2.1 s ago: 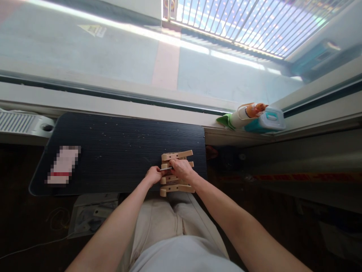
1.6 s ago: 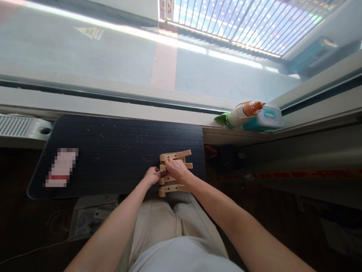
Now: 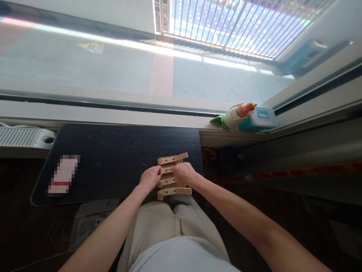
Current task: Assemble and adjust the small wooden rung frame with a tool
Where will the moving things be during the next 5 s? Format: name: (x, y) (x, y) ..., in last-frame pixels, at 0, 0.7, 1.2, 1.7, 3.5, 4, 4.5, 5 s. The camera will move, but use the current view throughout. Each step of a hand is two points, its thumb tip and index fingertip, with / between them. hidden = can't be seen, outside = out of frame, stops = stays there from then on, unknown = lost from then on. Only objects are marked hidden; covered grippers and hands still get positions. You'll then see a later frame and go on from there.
right hand: (175, 173)/(175, 175) (174, 171)/(173, 173) (169, 171)/(171, 174) (166, 167)/(168, 165) (166, 166)/(167, 168) (164, 170)/(163, 171) (166, 167)/(168, 165) (168, 165)/(172, 167)

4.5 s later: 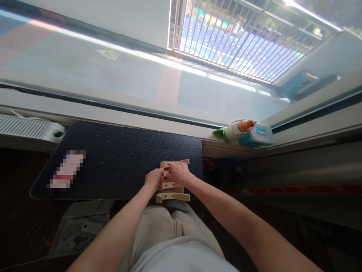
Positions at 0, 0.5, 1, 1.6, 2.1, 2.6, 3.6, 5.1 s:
small black-handled screwdriver: hidden hidden hidden hidden hidden (177, 172) (189, 170) (168, 174)
right hand: (170, 171)/(172, 171) (172, 170)/(175, 172) (169, 174)/(169, 176) (169, 174)/(168, 176) (173, 174)/(173, 174) (178, 175)/(178, 182) (189, 171)/(190, 172) (170, 174)/(169, 171)

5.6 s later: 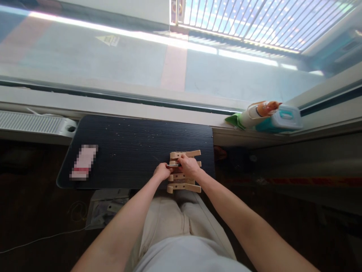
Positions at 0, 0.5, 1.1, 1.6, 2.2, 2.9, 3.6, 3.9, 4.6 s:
curved wooden rung: (182, 165) (184, 160) (191, 157) (190, 158) (185, 168) (181, 175) (182, 167) stops
small black-handled screwdriver: (176, 165) (187, 158) (194, 161) (191, 183) (195, 172) (185, 178) (186, 169) stops
left hand: (175, 169)/(171, 170) (174, 168)/(172, 169) (181, 159)/(183, 162) (184, 164)/(186, 160) (180, 166)/(181, 164) (175, 178)/(177, 175) (176, 168)/(178, 168) (177, 167)/(178, 169) (178, 165)/(178, 167)
right hand: (182, 166)/(180, 162) (188, 162)/(188, 161) (193, 165)/(192, 162) (194, 177)/(188, 165) (193, 173)/(194, 169) (187, 179)/(187, 179) (188, 170)/(188, 170) (188, 169)/(189, 170) (187, 165)/(189, 168)

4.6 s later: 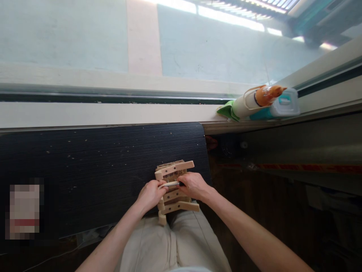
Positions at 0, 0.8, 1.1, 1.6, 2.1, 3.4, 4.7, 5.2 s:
small black-handled screwdriver: (177, 186) (176, 181) (176, 180) (177, 178) (179, 175) hidden hidden hidden
right hand: (179, 185)/(181, 186) (178, 182)/(182, 183) (178, 182)/(181, 182) (178, 182)/(182, 183) (178, 181)/(184, 181) (177, 180)/(186, 173) (188, 186)/(190, 189) (185, 188)/(186, 189)

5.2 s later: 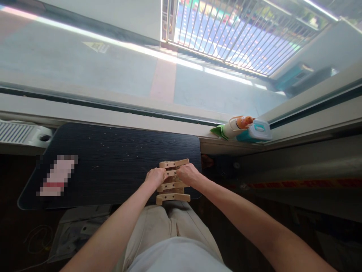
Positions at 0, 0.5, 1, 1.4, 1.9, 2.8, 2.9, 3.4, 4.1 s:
right hand: (181, 175)/(181, 178) (180, 173)/(178, 177) (178, 174)/(177, 176) (179, 172)/(180, 172) (181, 172)/(181, 171) (176, 176)/(176, 178) (178, 173)/(177, 173) (177, 176)/(176, 178) (172, 174)/(172, 175)

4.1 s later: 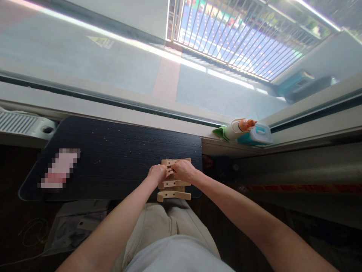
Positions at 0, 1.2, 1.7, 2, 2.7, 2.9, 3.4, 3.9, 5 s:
right hand: (174, 171)/(175, 172) (167, 172)/(168, 176) (174, 170)/(173, 172) (174, 170)/(173, 172) (168, 170)/(169, 170) (169, 173)/(168, 175) (170, 173)/(169, 174) (172, 168)/(174, 170) (183, 168)/(181, 165)

